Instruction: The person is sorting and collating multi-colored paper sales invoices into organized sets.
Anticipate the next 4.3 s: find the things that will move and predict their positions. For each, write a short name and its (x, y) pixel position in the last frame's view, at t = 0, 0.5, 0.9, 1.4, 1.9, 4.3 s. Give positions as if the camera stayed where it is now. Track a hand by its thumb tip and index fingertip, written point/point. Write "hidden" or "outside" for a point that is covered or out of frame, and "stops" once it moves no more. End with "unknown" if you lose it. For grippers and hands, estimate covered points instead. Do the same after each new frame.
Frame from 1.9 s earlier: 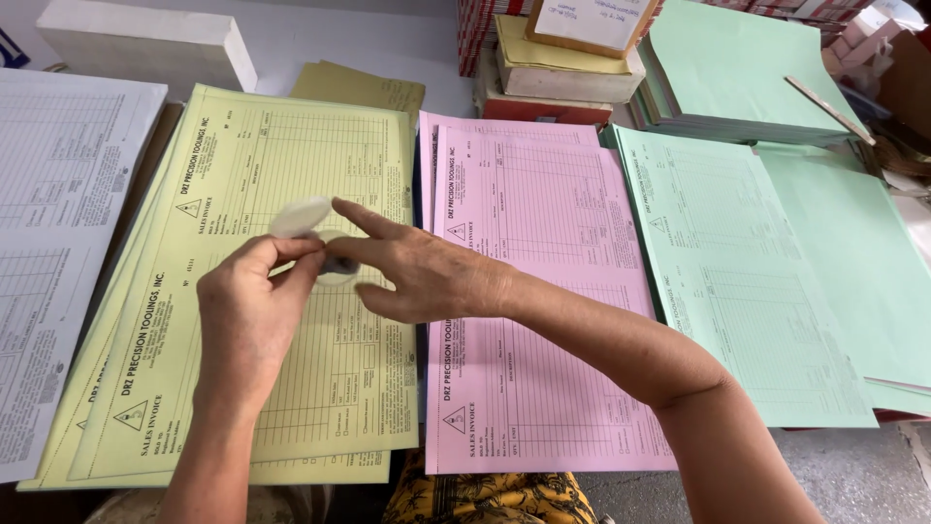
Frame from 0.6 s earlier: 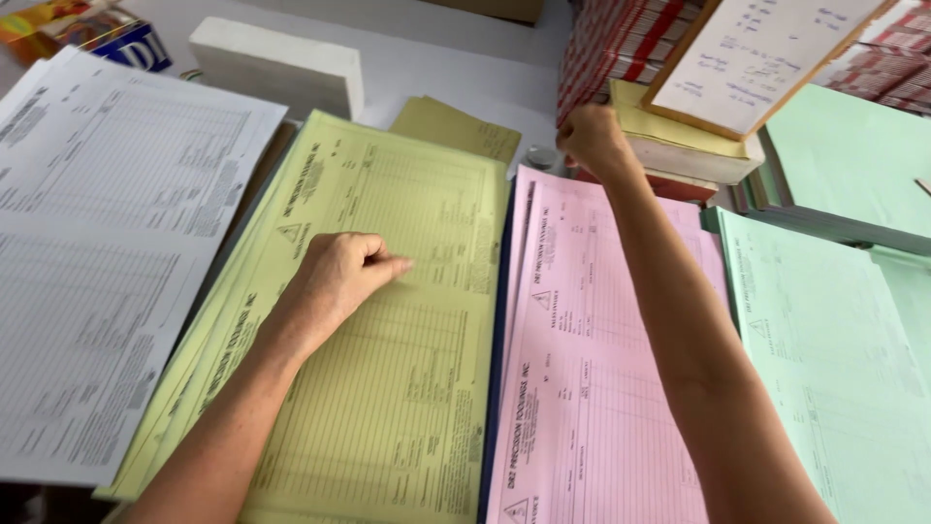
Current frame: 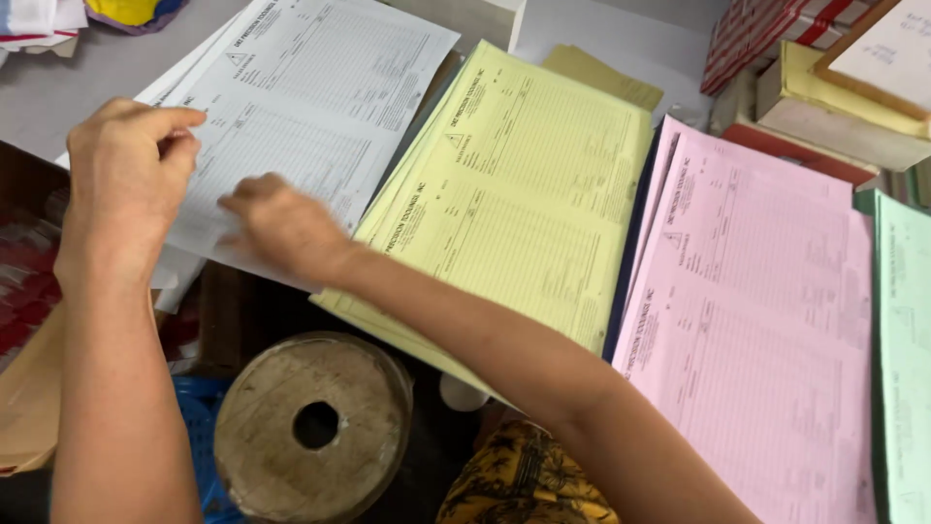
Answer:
bundle of collated invoice sheets: (298, 124) (203, 152) (354, 114) (562, 259) (536, 227) outside
set of white, yellow and pink invoice sheets: hidden hidden (238, 143) (285, 128) (263, 113) hidden
left hand: (201, 140)/(207, 127) (170, 228)/(176, 209) (193, 240)/(183, 226) (214, 232)/(197, 223) (213, 208)/(243, 191) unknown
right hand: (231, 239)/(236, 212) (228, 206)/(255, 208) (475, 141)/(429, 124) (473, 370)/(472, 336) (600, 280)/(610, 234) outside

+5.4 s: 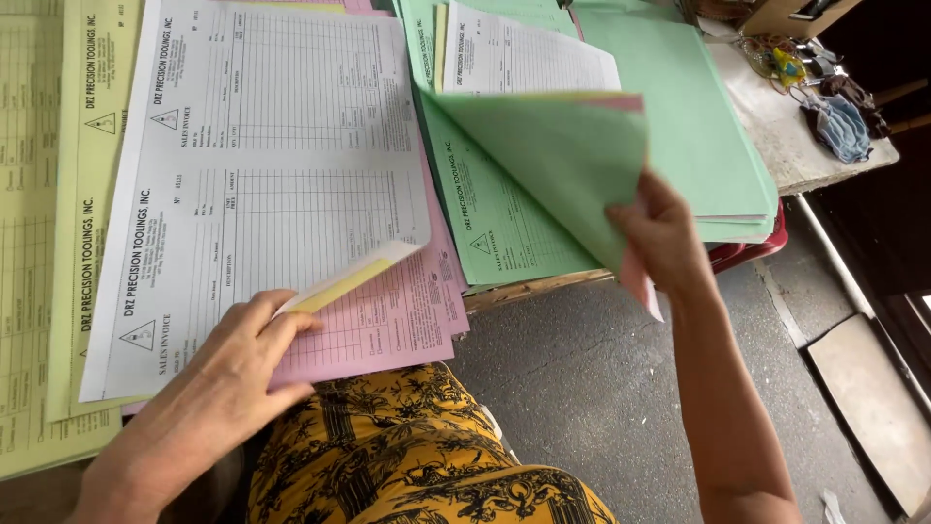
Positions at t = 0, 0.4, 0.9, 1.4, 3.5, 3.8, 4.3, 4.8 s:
bundle of collated invoice sheets: (545, 153) (584, 83) (228, 189) (240, 192) (289, 87) outside outside outside
left hand: (309, 394)/(302, 333) (271, 319)/(249, 309) (309, 312)/(285, 292) (308, 301)/(284, 238) outside outside outside outside
right hand: (611, 210)/(622, 172) (635, 29)/(592, 7) (312, 317)/(299, 273) (322, 234)/(318, 219) outside outside outside outside

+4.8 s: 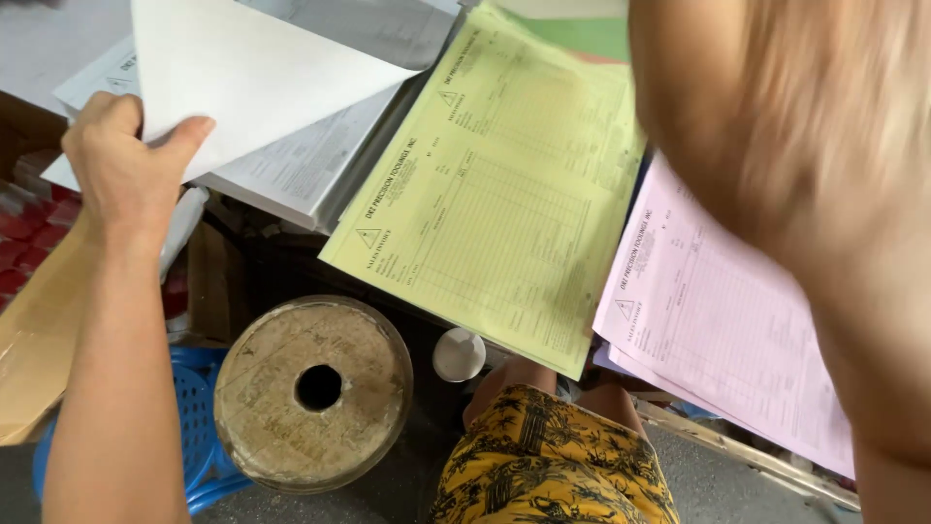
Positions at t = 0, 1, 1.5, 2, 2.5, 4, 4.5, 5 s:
bundle of collated invoice sheets: (575, 29) (568, 181) outside (774, 303) (791, 293) outside outside outside
set of white, yellow and pink invoice sheets: (255, 80) (310, 103) (359, 110) (416, 118) (515, 192) (691, 243) (664, 262) (701, 273)
left hand: (198, 132)/(173, 134) (232, 137)/(193, 76) unknown
right hand: (662, 42)/(657, 1) (631, 215)/(638, 185) outside (727, 450)/(728, 432) (829, 426)/(835, 401) outside outside outside

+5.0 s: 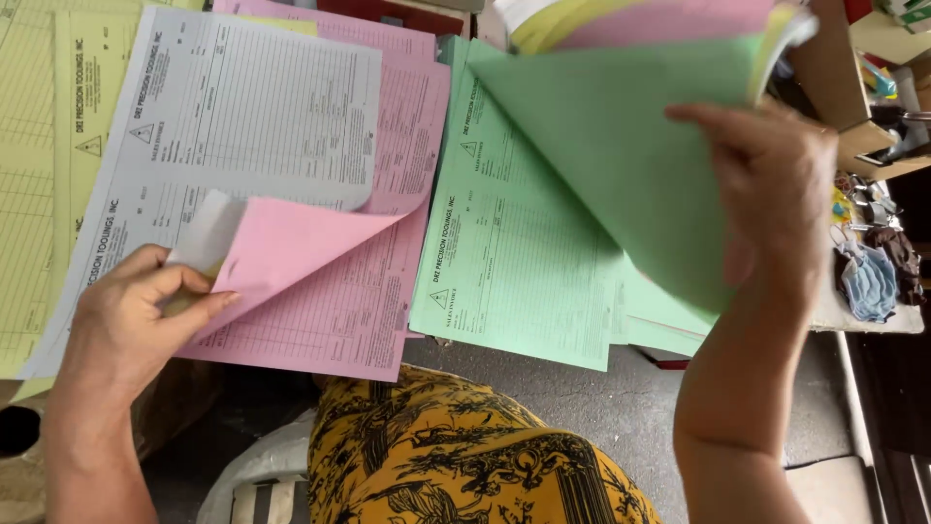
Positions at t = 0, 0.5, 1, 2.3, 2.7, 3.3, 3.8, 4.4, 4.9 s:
bundle of collated invoice sheets: (640, 138) (608, 131) (613, 8) (516, 204) (503, 181) (584, 57) (575, 140) (454, 157) (535, 123)
set of white, yellow and pink invoice sheets: (240, 189) (250, 194) (346, 176) hidden hidden hidden hidden hidden hidden
left hand: (237, 308)/(219, 297) (195, 278)/(188, 270) (390, 288)/(421, 245) (332, 256)/(328, 214) (338, 249)/(341, 182) (386, 54)/(377, 15) (369, 172)/(379, 115) (331, 135)/(293, 72) (332, 98)/(291, 51)
right hand: (711, 130)/(703, 89) (680, 76)/(656, 64) (596, 158)/(600, 118) (510, 347)/(507, 333) (575, 264)/(560, 261) outside (680, 264)/(712, 245) (650, 253)/(671, 234) (702, 237)/(734, 227)

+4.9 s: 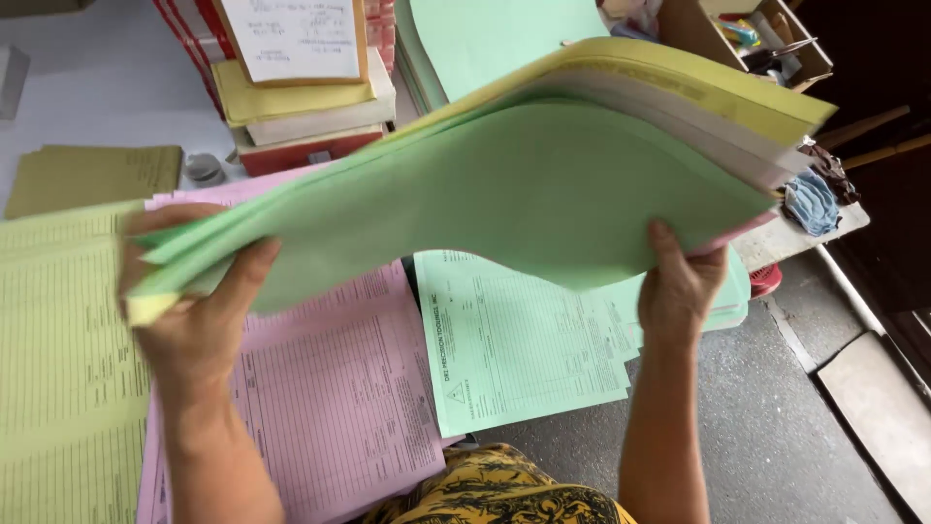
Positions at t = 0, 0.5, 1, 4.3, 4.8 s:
bundle of collated invoice sheets: (473, 189) (443, 217) (441, 214) hidden hidden
left hand: (284, 241)/(233, 217) (268, 270)/(170, 206) (282, 251)/(193, 201) unknown
right hand: (656, 226)/(680, 206) (659, 244)/(700, 201) (618, 247)/(632, 219) (517, 188)/(509, 163) outside

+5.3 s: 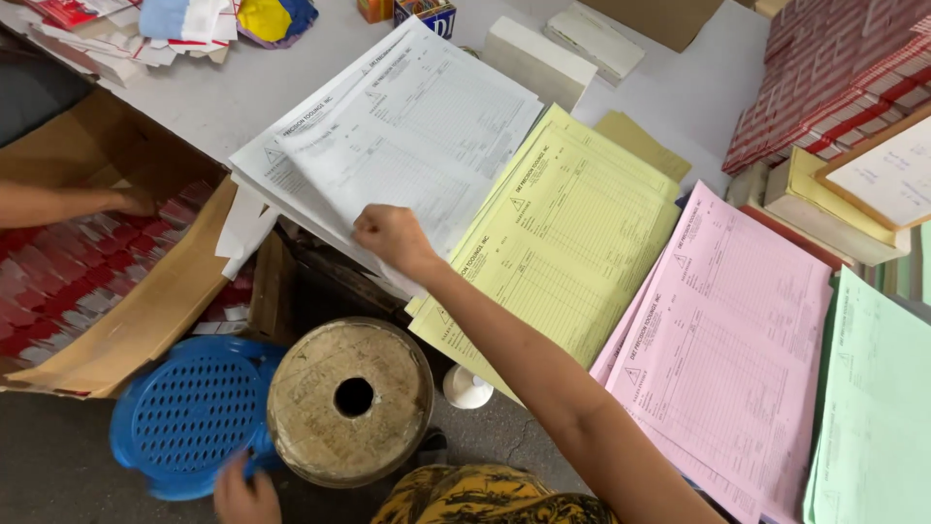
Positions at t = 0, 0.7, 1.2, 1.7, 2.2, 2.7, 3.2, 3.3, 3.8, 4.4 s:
bundle of collated invoice sheets: (415, 146) (538, 241) (516, 260) (778, 296) (666, 364) (674, 359) outside (911, 488) (842, 422) (885, 442)
set of white, yellow and pink invoice sheets: hidden (360, 151) (424, 142) (447, 226) (479, 228) (510, 243) (618, 212) (627, 243) (684, 336) (697, 349)
left hand: (268, 445)/(269, 422) (322, 251)/(319, 242) (350, 219)/(372, 204) (454, 366)/(463, 355) (453, 322)/(450, 318) (460, 289)/(438, 285) (558, 327)/(573, 319) (585, 352)/(608, 346) (650, 468)/(662, 444) (644, 441)/(625, 418)
right hand: (363, 231)/(364, 230) (488, 399)/(497, 366) (474, 359)/(478, 361) (797, 390)/(812, 367) (637, 462)/(647, 465) (738, 452)/(743, 421) outside outside outside outside

